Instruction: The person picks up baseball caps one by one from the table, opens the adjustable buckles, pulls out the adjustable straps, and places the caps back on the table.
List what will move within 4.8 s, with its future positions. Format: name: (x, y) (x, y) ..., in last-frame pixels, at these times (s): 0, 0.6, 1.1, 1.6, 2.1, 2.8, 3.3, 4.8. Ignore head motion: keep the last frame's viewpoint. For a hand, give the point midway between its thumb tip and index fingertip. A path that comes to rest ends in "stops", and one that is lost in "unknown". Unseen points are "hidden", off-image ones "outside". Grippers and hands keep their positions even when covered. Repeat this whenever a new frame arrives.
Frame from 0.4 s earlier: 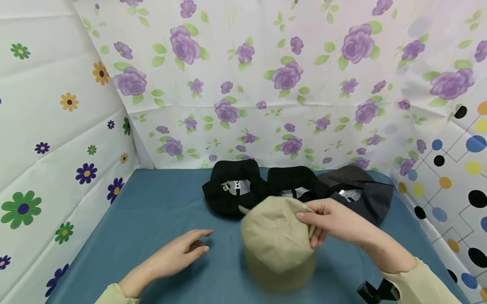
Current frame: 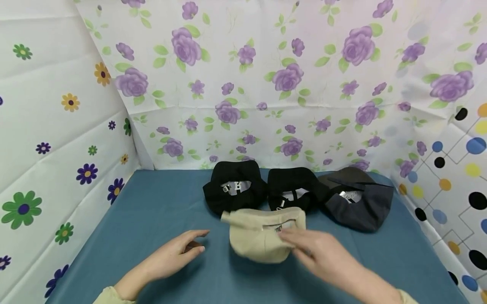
beige baseball cap: (266, 235) (272, 249) (270, 248) (272, 248) (272, 247) (267, 259) (269, 259) (273, 260)
left hand: (208, 234) (213, 234) (240, 233) (257, 250) (252, 254) (255, 253) (257, 253) (267, 252)
right hand: (281, 238) (289, 269) (289, 228) (296, 220) (300, 221) (278, 231) (269, 250) (267, 245)

